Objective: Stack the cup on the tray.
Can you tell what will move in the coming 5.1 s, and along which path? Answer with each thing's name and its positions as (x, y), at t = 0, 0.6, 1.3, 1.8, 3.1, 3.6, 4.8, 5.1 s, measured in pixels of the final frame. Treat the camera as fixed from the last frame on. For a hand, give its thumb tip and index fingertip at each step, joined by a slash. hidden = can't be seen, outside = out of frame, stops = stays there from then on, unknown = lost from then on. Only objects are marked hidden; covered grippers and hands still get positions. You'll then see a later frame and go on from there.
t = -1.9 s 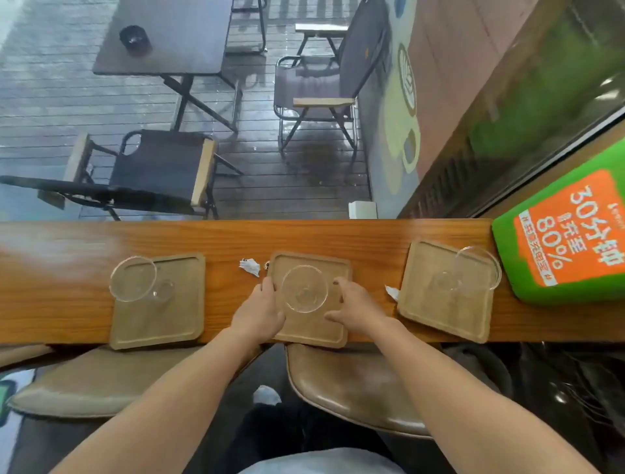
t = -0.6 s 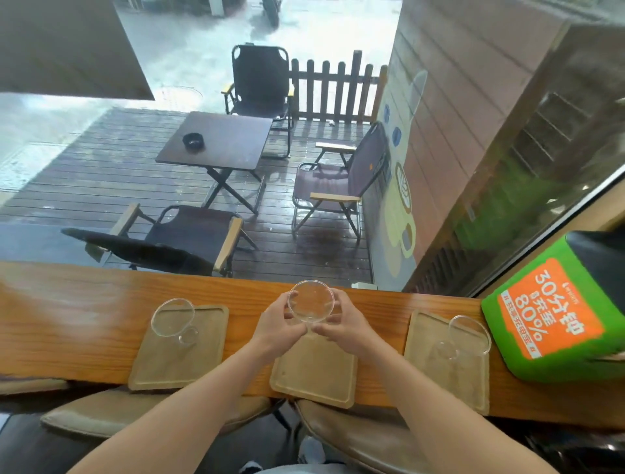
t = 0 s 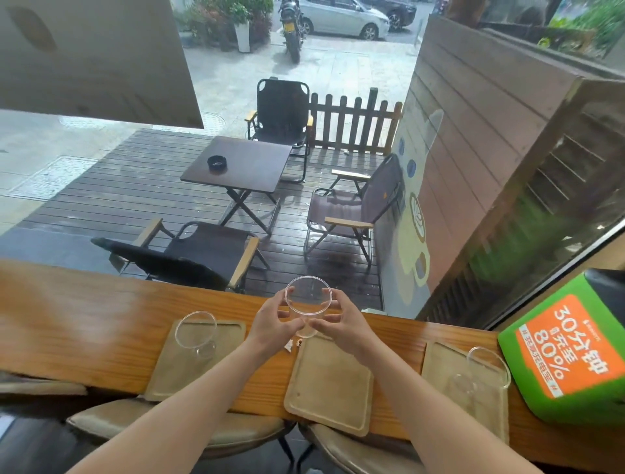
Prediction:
clear plastic cup: (308, 302) (227, 306) (193, 307) (203, 315) (204, 329) stops
left hand: (308, 316)/(294, 288) (226, 320)/(211, 295) (184, 323)/(184, 297) (191, 329)/(194, 301) (184, 327)/(187, 295) (258, 304)/(265, 289) (452, 377)/(454, 363) (454, 379)/(457, 370)
right hand: (305, 321)/(318, 291) (225, 327)/(237, 296) (176, 328)/(198, 299) (191, 332)/(209, 308) (214, 336)/(231, 317) (276, 322)/(287, 323) (482, 407)/(496, 409) (474, 395)/(494, 390)

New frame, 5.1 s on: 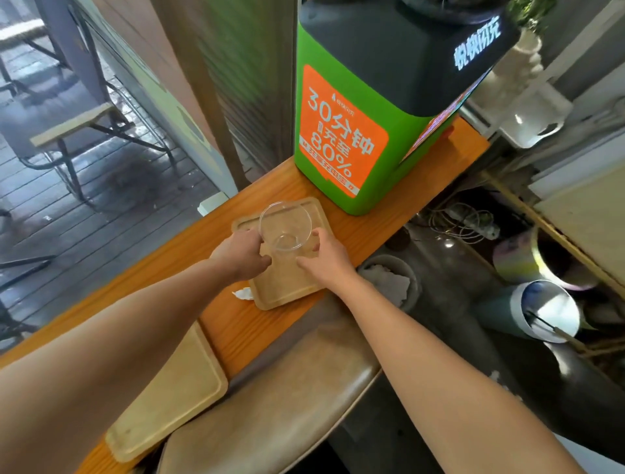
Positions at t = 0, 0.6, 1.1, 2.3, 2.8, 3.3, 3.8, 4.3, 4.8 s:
clear plastic cup: (285, 230) (283, 229) (132, 268) outside outside outside outside outside outside
left hand: (271, 257)/(272, 241) (277, 256)/(274, 219) (142, 311)/(141, 282) outside outside outside outside outside outside
right hand: (295, 257)/(312, 231) (281, 257)/(298, 218) (119, 312)/(147, 240) outside outside outside outside outside outside

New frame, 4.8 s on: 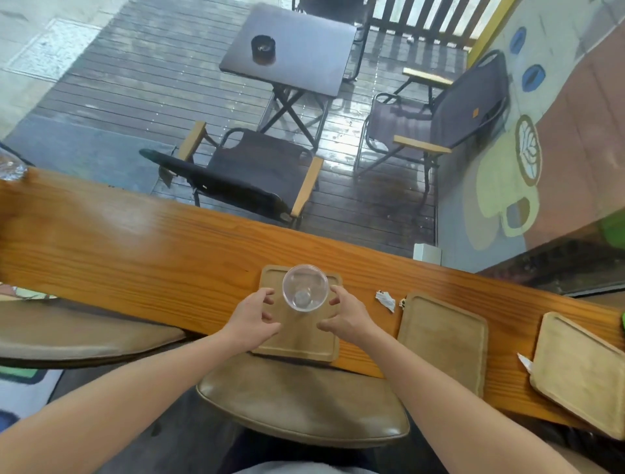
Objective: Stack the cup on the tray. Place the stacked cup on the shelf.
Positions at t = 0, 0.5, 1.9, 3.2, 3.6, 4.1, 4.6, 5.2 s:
clear plastic cup: (305, 289) (306, 287) outside outside outside outside outside outside
clear plastic cup: (305, 292) (306, 290) outside outside outside outside outside outside
clear plastic cup: (305, 287) (306, 286) outside outside outside outside outside outside
left hand: (281, 325)/(274, 290) (302, 312)/(298, 274) outside outside outside outside outside outside
right hand: (316, 326)/(329, 284) (302, 314)/(311, 275) outside outside outside outside outside outside

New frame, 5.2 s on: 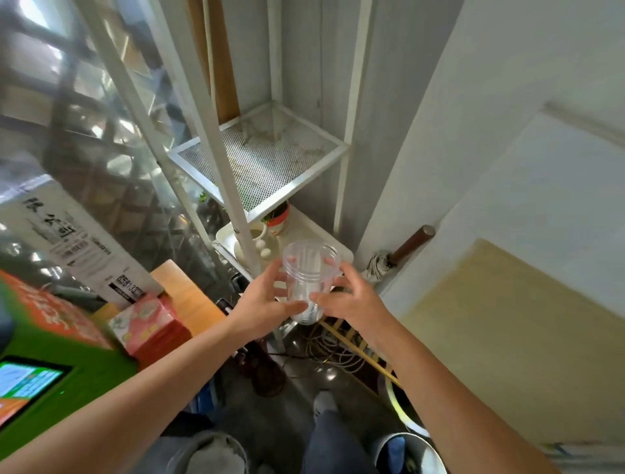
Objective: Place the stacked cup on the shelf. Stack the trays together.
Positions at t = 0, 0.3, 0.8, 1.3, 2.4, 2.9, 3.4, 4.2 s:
clear plastic cup: (310, 278) (317, 243) (316, 244) (313, 246) (310, 257) hidden hidden hidden
clear plastic cup: (309, 284) (317, 247) (316, 247) (314, 247) (310, 262) hidden hidden hidden
clear plastic cup: (311, 271) (317, 239) (316, 242) (314, 244) (311, 253) hidden hidden hidden
left hand: (307, 304)/(297, 259) (321, 275)/(302, 242) (316, 264)/(305, 240) (310, 263)/(300, 246) (276, 306)/(274, 306) outside outside unknown
right hand: (307, 294)/(320, 258) (317, 265)/(323, 234) (315, 269)/(318, 239) (312, 263)/(320, 242) (304, 305)/(307, 301) outside outside outside

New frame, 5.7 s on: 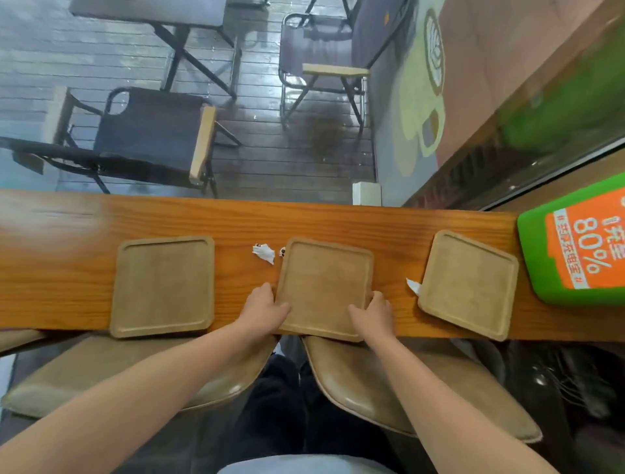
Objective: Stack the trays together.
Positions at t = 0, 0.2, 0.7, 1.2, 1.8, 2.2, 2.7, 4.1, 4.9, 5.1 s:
square wooden tray: (324, 289) (323, 287) (332, 266) (308, 217) (238, 237) (173, 269) (177, 280) (178, 284) (180, 278) (183, 267)
square wooden tray: (163, 286) (163, 286) (163, 286) (163, 286) (163, 286) (163, 286) (163, 286) (153, 293) (150, 289) (151, 278)
left hand: (289, 303)/(276, 292) (296, 289)/(278, 287) (303, 266)/(288, 261) (274, 227)/(258, 226) (191, 251)/(181, 245) (114, 283)/(111, 279) (119, 298)/(113, 285) (114, 302)/(113, 303) (109, 300)/(113, 299) (116, 293)/(119, 293)
right hand: (349, 304)/(366, 298) (357, 289)/(362, 297) (366, 265)/(374, 271) (351, 217)/(355, 223) (271, 233)/(279, 242) (196, 265)/(212, 271) (199, 285)/(214, 284) (185, 300)/(210, 287) (190, 297)/(215, 288) (189, 282)/(224, 273)

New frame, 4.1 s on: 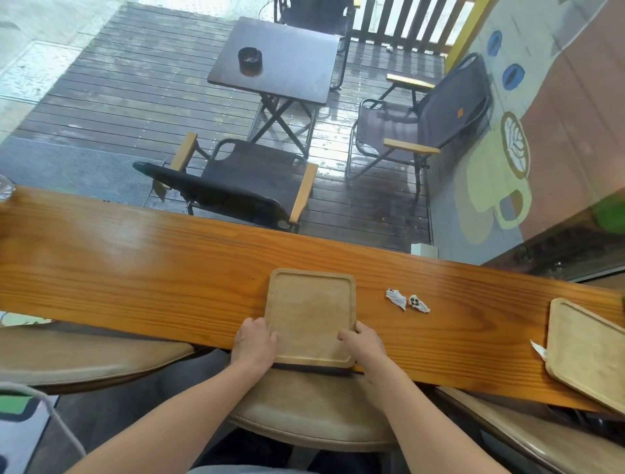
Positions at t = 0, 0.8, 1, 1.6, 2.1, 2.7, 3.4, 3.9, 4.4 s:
square wooden tray: (311, 318) (308, 312) (312, 302) (313, 281) (313, 281) (313, 281) (313, 281) (313, 281) hidden
square wooden tray: (309, 323) (308, 318) (312, 308) (323, 302) (323, 302) hidden hidden hidden hidden
square wooden tray: (590, 352) (590, 352) (590, 352) (590, 352) (590, 352) (590, 352) (591, 353) (595, 337) outside
left hand: (274, 326)/(267, 327) (268, 324)/(265, 324) (275, 318)/(275, 319) (305, 300)/(296, 283) (488, 337)/(484, 335) (590, 384)/(584, 380) (568, 351)/(549, 345) (598, 328)/(559, 310) outside/(584, 271)
right hand: (339, 333)/(350, 325) (340, 331)/(351, 327) (342, 317)/(360, 313) (373, 325)/(372, 323) (533, 366)/(520, 368) outside (624, 381)/outside outside/(623, 375) outside

